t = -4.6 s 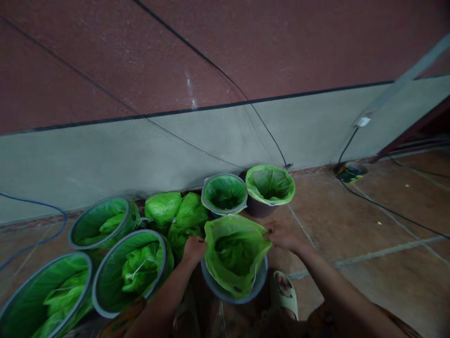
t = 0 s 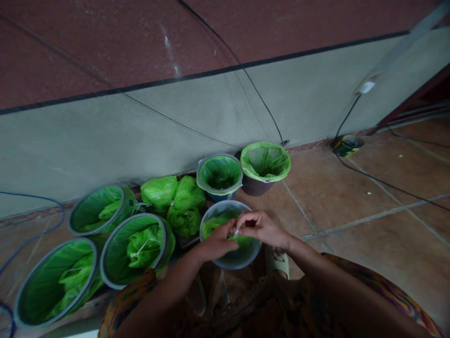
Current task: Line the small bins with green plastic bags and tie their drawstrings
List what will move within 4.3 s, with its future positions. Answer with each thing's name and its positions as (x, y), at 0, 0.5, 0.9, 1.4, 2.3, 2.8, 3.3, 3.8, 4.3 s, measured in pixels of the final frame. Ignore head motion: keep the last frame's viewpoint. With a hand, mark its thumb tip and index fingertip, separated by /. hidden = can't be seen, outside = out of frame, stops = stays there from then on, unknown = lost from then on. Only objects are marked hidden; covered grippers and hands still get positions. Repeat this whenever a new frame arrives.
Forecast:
green plastic drawstring bag: (226, 230) (230, 234) (229, 233) (239, 238) (231, 237) (228, 228) (225, 235) (231, 235) (234, 235)
left hand: (239, 247)/(249, 231) (250, 268)/(257, 272) (259, 269)/(263, 277) (227, 225)/(221, 207) (220, 215)/(222, 227) (219, 204)/(221, 202) (220, 194)/(226, 187) (233, 210)/(235, 202) (234, 211)/(236, 215)
right hand: (238, 232)/(238, 232) (245, 235)/(241, 234) (234, 231)/(233, 234) (225, 214)/(228, 219) (234, 228)/(233, 232) (244, 197)/(240, 200) (230, 205)/(232, 209) (233, 202)/(234, 208) (248, 189)/(250, 188)

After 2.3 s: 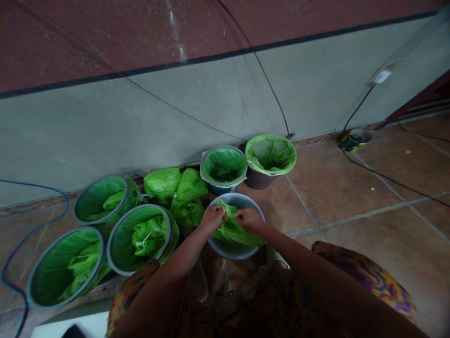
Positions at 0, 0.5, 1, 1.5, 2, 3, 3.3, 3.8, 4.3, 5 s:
green plastic drawstring bag: (236, 228) (234, 219) (232, 226) (237, 226) stops
left hand: (225, 207)/(226, 219) (225, 195)/(227, 193) (229, 185)/(234, 178) (239, 202)/(241, 194) (239, 203)/(242, 207) (237, 206)/(239, 209) (237, 209)/(244, 203) (235, 200)/(240, 191) (240, 201)/(242, 203) (237, 203)/(239, 208)
right hand: (238, 219)/(237, 224) (250, 189)/(245, 192) (237, 197)/(238, 201) (241, 194)/(241, 199) (257, 180)/(257, 180) (244, 212)/(245, 220) (246, 206)/(239, 209) (236, 200)/(232, 204) (243, 197)/(243, 202) (255, 197)/(251, 198)

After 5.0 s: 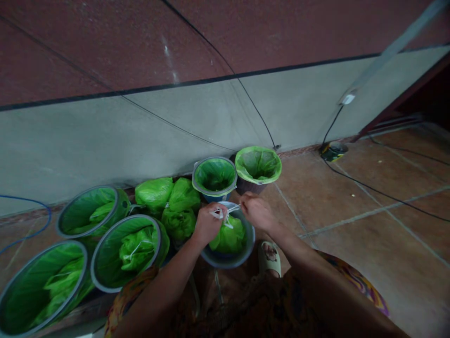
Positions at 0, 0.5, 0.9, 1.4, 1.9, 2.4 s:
left hand: (225, 211)/(227, 216) (216, 211)/(221, 215) (215, 207)/(212, 216) (236, 217)/(235, 221) (228, 208)/(228, 214) (220, 206)/(221, 217)
right hand: (243, 205)/(239, 206) (256, 189)/(252, 194) unknown

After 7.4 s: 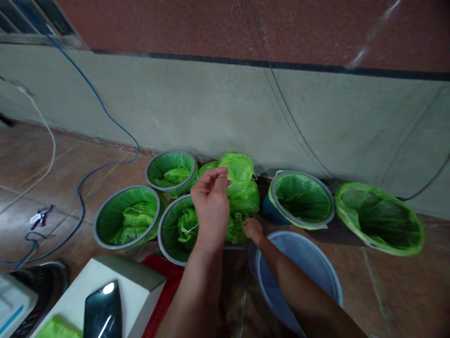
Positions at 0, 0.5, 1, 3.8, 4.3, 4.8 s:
green plastic drawstring bag: (236, 228) (239, 224) (250, 207) (392, 281) outside outside
left hand: (226, 172)/(229, 172) (242, 191)/(232, 178) (252, 198)/(251, 189) (280, 212)/(269, 201) (401, 305)/(409, 278) unknown
right hand: (243, 226)/(241, 227) (252, 208)/(253, 211) (282, 189)/(276, 183) outside outside outside

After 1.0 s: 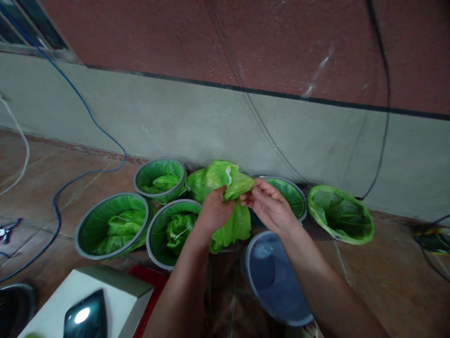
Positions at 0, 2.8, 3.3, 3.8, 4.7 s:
green plastic drawstring bag: (233, 207) (334, 255) (385, 323) outside (363, 322)
left hand: (234, 199)/(234, 191) (255, 208)/(247, 200) (343, 274)/(348, 254) unknown
right hand: (256, 189)/(252, 185) outside outside/(431, 293) outside/(422, 300) (382, 295)/(376, 276)

